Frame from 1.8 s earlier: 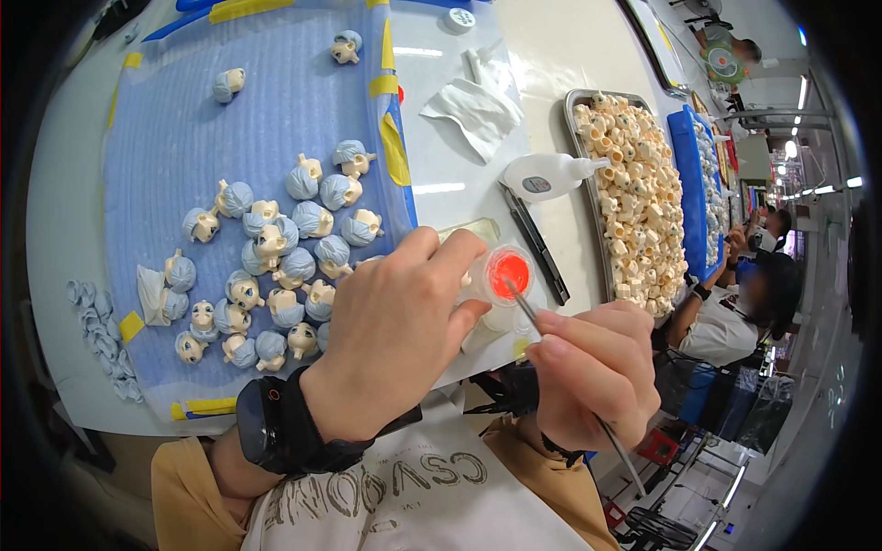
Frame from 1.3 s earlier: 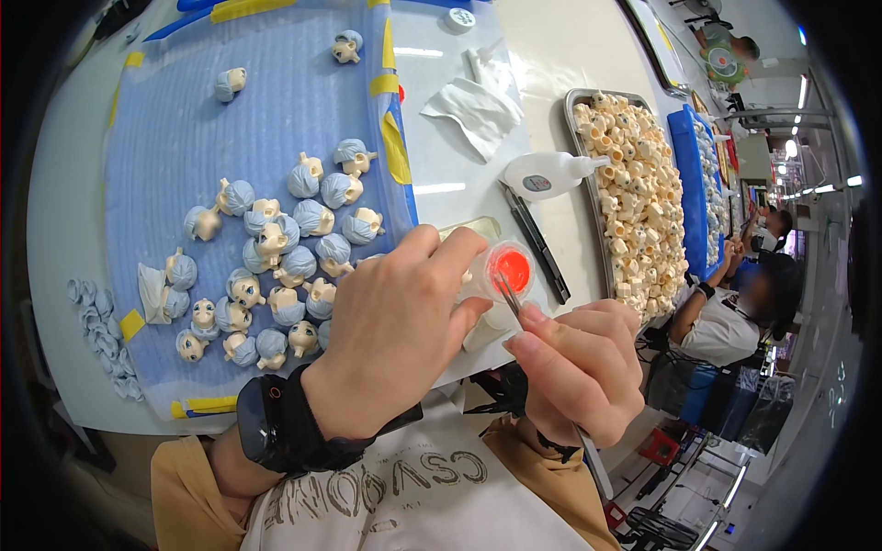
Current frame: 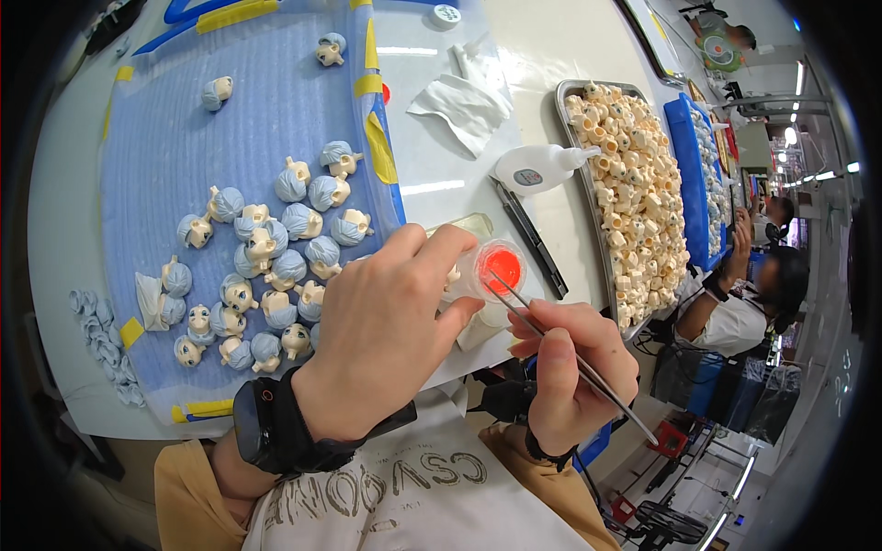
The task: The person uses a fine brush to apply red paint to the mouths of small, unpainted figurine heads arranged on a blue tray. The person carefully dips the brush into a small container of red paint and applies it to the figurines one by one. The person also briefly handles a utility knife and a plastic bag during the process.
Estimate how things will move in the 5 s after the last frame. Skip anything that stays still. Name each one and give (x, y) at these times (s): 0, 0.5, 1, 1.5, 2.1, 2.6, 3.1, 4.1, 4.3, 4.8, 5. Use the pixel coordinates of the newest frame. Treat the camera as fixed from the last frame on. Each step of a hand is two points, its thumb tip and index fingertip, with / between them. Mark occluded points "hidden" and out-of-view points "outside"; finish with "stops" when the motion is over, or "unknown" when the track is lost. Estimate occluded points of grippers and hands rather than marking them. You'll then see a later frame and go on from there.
metal tweezers: (571, 357) (570, 356) (559, 368) (551, 373) (548, 372) (547, 373) (551, 376) (558, 369) (553, 374) (529, 383) (545, 382)
right hand: (553, 332)/(538, 303) (517, 337)/(533, 307) (493, 349)/(518, 315) (512, 346)/(515, 321) (509, 348)/(510, 319) (522, 360)/(507, 327) (501, 362)/(517, 330) (501, 347)/(530, 328) (487, 345)/(520, 328) (492, 364)/(495, 341) (499, 360)/(514, 336)

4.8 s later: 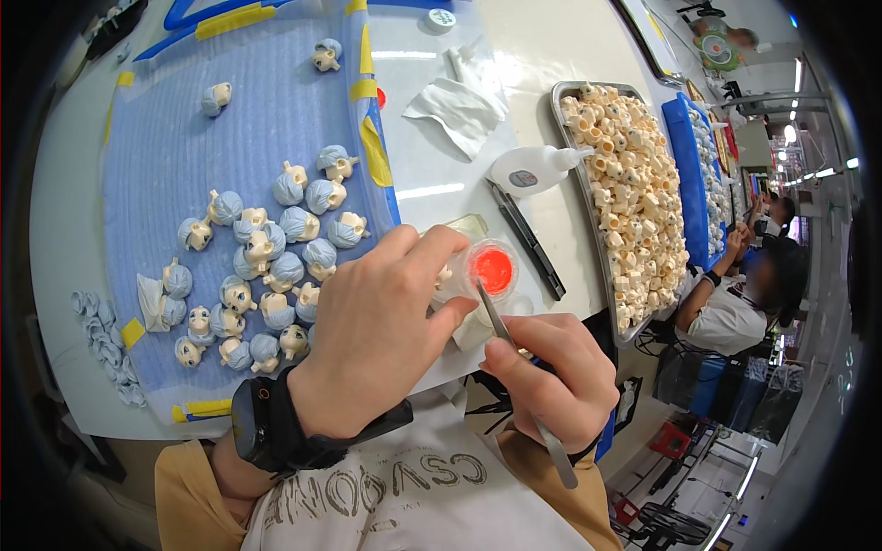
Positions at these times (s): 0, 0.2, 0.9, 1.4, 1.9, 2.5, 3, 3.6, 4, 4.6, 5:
metal tweezers: (526, 383) (543, 382) (545, 376) (545, 371) (543, 375) (578, 375) (533, 379) (532, 377) (530, 375) (558, 370) (589, 372)
right hand: (490, 364)/(492, 341) (496, 360)/(511, 336) (512, 350)/(534, 334) (511, 355)/(528, 348) (510, 351)/(527, 349) (537, 363)/(563, 357) (489, 364)/(517, 350) (492, 367)/(502, 351) (498, 368)/(490, 345) (523, 370)/(531, 346) (569, 364)/(566, 346)

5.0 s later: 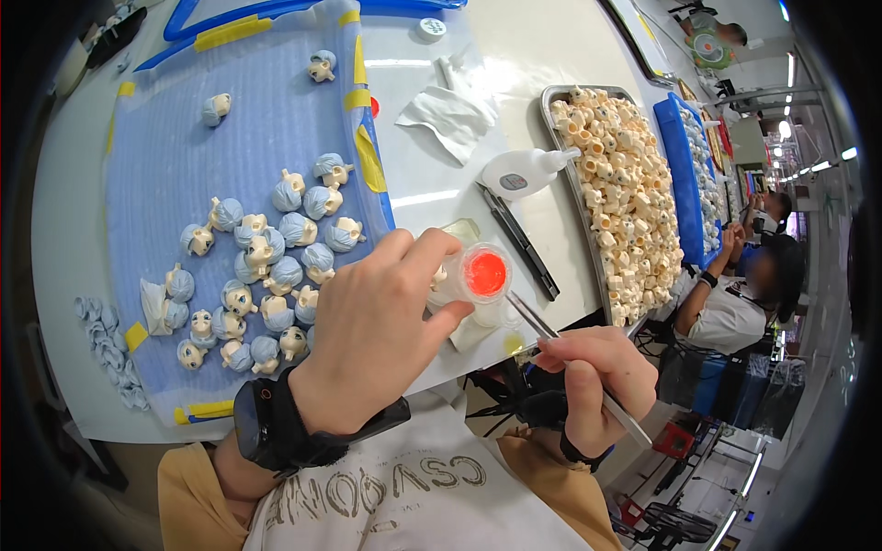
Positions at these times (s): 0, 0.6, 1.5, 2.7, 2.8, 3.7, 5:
metal tweezers: (580, 368) (584, 362) (577, 362) (542, 358) (537, 359) (574, 358) (541, 354)
small clear container with red center: (482, 273) (480, 276) (483, 276) (478, 273) (475, 272) (466, 265) (464, 261)
blue-haired figurine head: (437, 277) (435, 280) (435, 282) (429, 282) (427, 282) (419, 275) (417, 275)
left hand: (456, 309)/(448, 256) (454, 312)/(449, 256) (452, 307)/(446, 256) (447, 306)/(440, 262) (448, 306)/(441, 263) (452, 295)/(443, 256) (441, 296)/(433, 258)
right hand: (560, 360)/(556, 343) (552, 365)/(552, 339) (552, 366)/(554, 343) (508, 378)/(509, 351) (502, 383)/(504, 356) (532, 348)/(530, 331) (548, 353)/(510, 334)

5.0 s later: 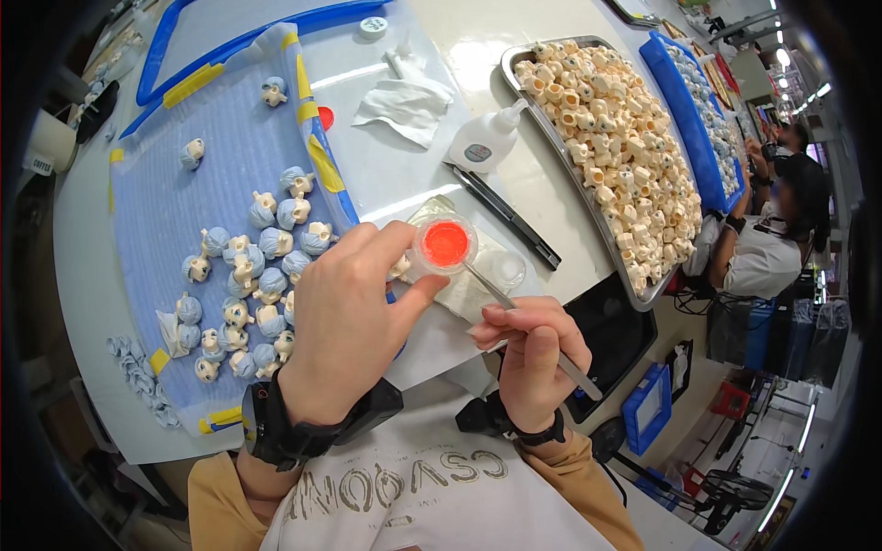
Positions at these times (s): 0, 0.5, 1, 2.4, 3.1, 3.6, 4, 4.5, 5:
metal tweezers: (535, 331) (554, 344) (592, 336) (511, 350) (546, 347) (576, 319) (587, 301) (566, 321) (567, 320)
small clear container with red center: (444, 244) (451, 250) (458, 251) (458, 235) (460, 254) (456, 253) (454, 254) (464, 245) (464, 245)
blue-haired figurine head: (398, 266) (403, 265) (414, 268) (421, 271) (414, 269) (402, 262) (405, 263) (375, 260) (239, 204)
black utility knife: (506, 216) (506, 216) (506, 216) (509, 201) (494, 170) stops
plastic-covered pad with small clear cup: (460, 263) (460, 263) (460, 263) (466, 245) stops
left hand: (426, 283)/(411, 247) (435, 283)/(414, 254) (439, 280)/(420, 252) (434, 277)/(419, 256) (441, 299)/(435, 224) (447, 288)/(442, 226) (449, 290)/(441, 231) (430, 286)/(415, 219) (257, 200)/(246, 196)
right hand: (541, 328)/(499, 312) (540, 333)/(525, 317) (583, 331)/(567, 317) (471, 340)/(479, 325) (520, 355)/(519, 343) (547, 319)/(537, 300) (529, 311)/(528, 285) (526, 330)/(530, 304) (531, 324)/(532, 303)

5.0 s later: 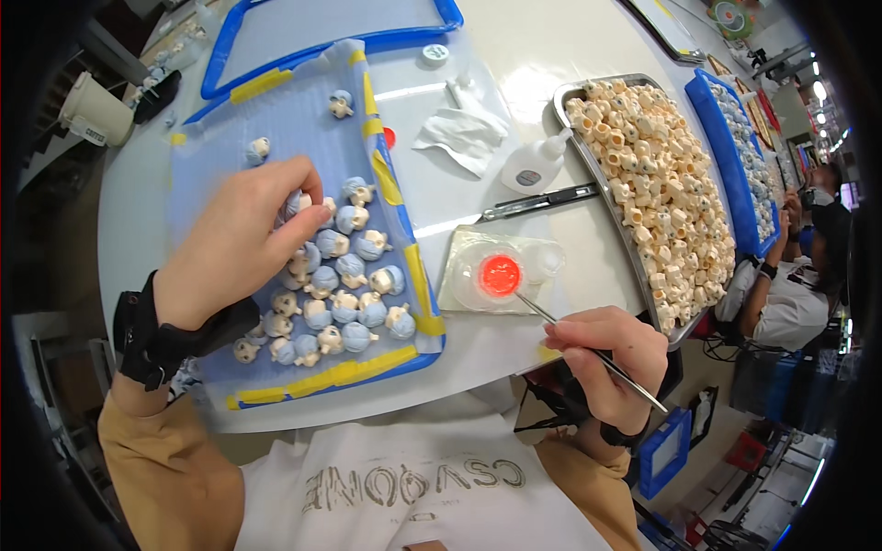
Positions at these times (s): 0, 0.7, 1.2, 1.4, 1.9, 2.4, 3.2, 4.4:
metal tweezers: (591, 351) (601, 343) (600, 348) (593, 356) (594, 355) (596, 357) (599, 337) (569, 363)
blue-haired figurine head: (298, 208) (223, 230) (231, 267) (231, 267) (231, 267) hidden hidden hidden
left hand: (319, 208)/(307, 203) (215, 211)/(231, 229) (134, 300)/(147, 288) (142, 312)/(146, 304) (203, 361)/(168, 245) (459, 317)/(500, 246) (457, 313)/(506, 252) (461, 301)/(500, 264)
right hand: (558, 352)/(561, 332) (576, 337)/(571, 324) (579, 336)/(570, 326) (567, 343)/(563, 331) (552, 345)/(574, 336) (600, 396)/(615, 368) (613, 365)/(604, 327) (558, 367)/(572, 349)

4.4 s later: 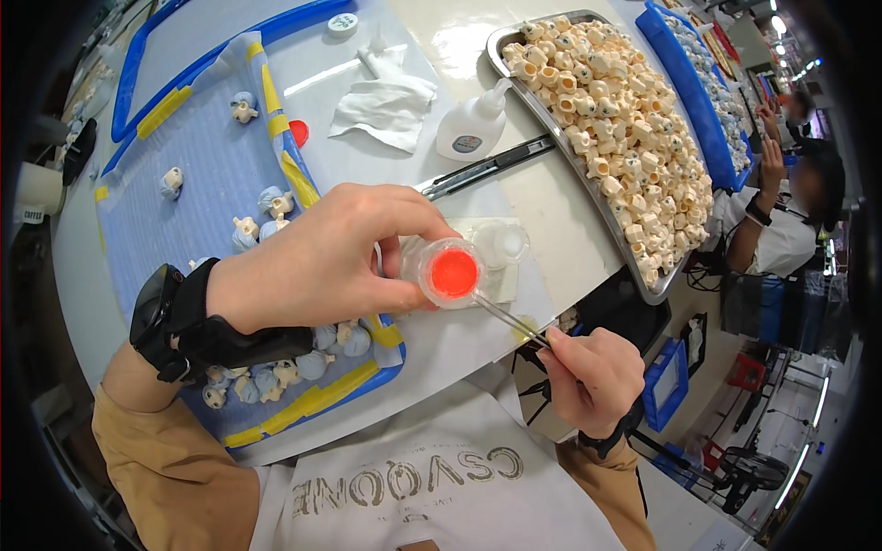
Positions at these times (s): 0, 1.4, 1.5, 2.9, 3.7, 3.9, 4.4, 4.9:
metal tweezers: (550, 343) (563, 332) (563, 332) (567, 336) (586, 311) (567, 332) (562, 335) (571, 344)
left hand: (414, 299)/(451, 249) (425, 317)/(453, 249) (428, 319)/(454, 250) (420, 311)/(454, 256) (415, 306)/(440, 261) (412, 307)/(446, 258) stops
right hand: (539, 347)/(549, 330) (557, 337)/(562, 318) (557, 337)/(561, 318) (559, 339)/(570, 324) (576, 323)/(592, 320) (565, 335)/(576, 326) (556, 341)/(568, 331) (558, 348)/(572, 342)

